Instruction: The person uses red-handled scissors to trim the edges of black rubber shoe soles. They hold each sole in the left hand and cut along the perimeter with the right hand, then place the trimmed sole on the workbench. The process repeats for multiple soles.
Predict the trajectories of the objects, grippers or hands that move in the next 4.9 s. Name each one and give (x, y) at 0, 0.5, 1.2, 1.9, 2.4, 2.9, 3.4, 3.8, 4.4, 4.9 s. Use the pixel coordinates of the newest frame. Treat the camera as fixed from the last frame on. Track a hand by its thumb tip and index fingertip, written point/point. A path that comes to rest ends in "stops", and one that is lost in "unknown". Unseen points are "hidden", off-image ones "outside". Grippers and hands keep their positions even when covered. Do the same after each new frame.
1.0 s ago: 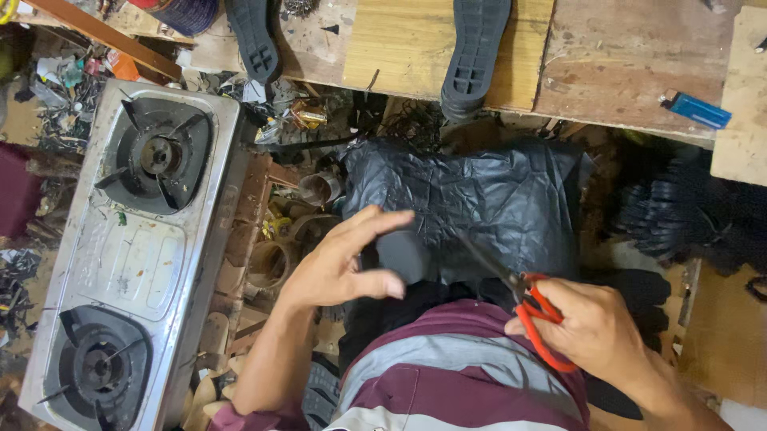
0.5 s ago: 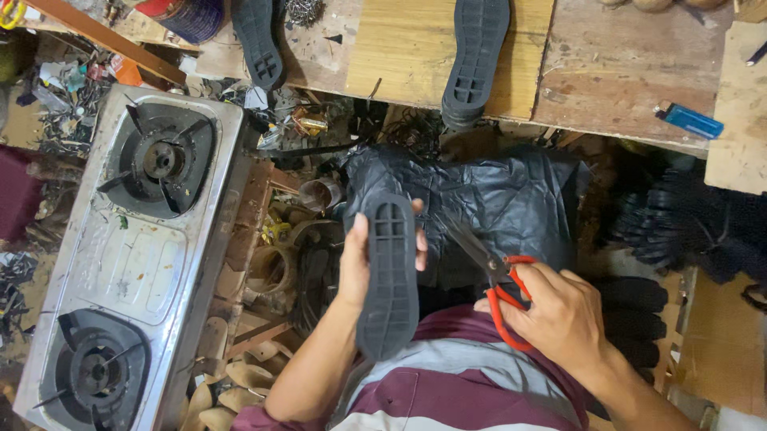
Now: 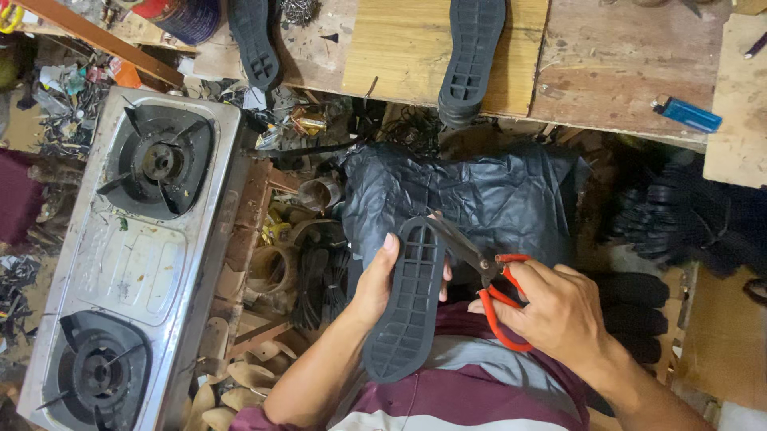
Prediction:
red-handled scissors: (488, 268) (500, 281) (507, 287) (514, 272) (491, 272) (484, 257) (487, 255) (500, 254) (479, 255) (485, 262)
black rubber shoe sole: (406, 299) (400, 311) (398, 325) (364, 152) (403, 52) (406, 55) (412, 178) (410, 227) (429, 258) (432, 265)
left hand: (388, 233)/(442, 258) (392, 239)/(443, 229) (408, 254)/(444, 303) (323, 187)/(272, 138) (431, 101)/(388, 67) (399, 92)/(373, 65) (406, 146)/(418, 145) (397, 201)/(412, 199) (425, 245)/(436, 230) (428, 253)/(440, 241)
right hand: (480, 308)/(507, 273) (497, 321)/(522, 287) (508, 334)/(524, 283) (505, 299)/(517, 281) (469, 280)/(493, 254) (460, 269)/(487, 244) (467, 260)/(492, 250) (480, 280)/(508, 253) (468, 293)/(498, 265) (476, 296)/(507, 267)

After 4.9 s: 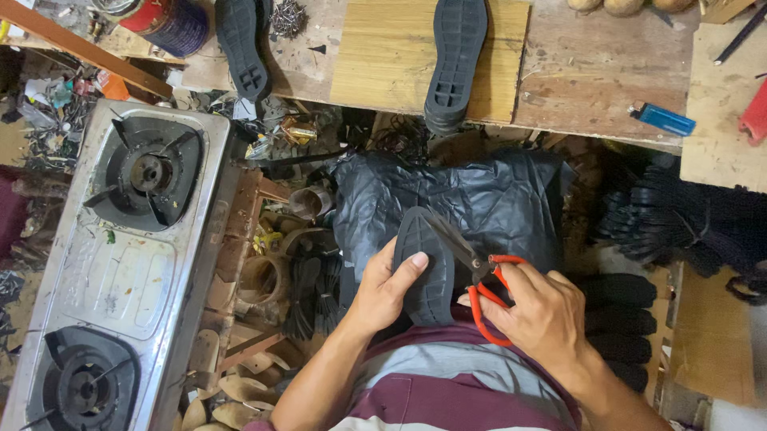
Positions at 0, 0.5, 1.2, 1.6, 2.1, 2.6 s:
red-handled scissors: (478, 266) (484, 263) (497, 262) (542, 224) (482, 269) (479, 278)
black rubber shoe sole: (425, 271) (422, 276) (423, 292) (418, 276) (360, 236) (379, 245)
left hand: (421, 258)/(433, 246) (419, 261)/(432, 247) (427, 279)/(440, 276) (444, 311)/(443, 241) (388, 247)/(389, 229) (396, 256)/(398, 240)
right hand: (470, 301)/(500, 271) (476, 301)/(507, 277) (480, 296)/(492, 272) (496, 255)/(510, 242) (472, 300)/(493, 271) (479, 316)/(501, 281)

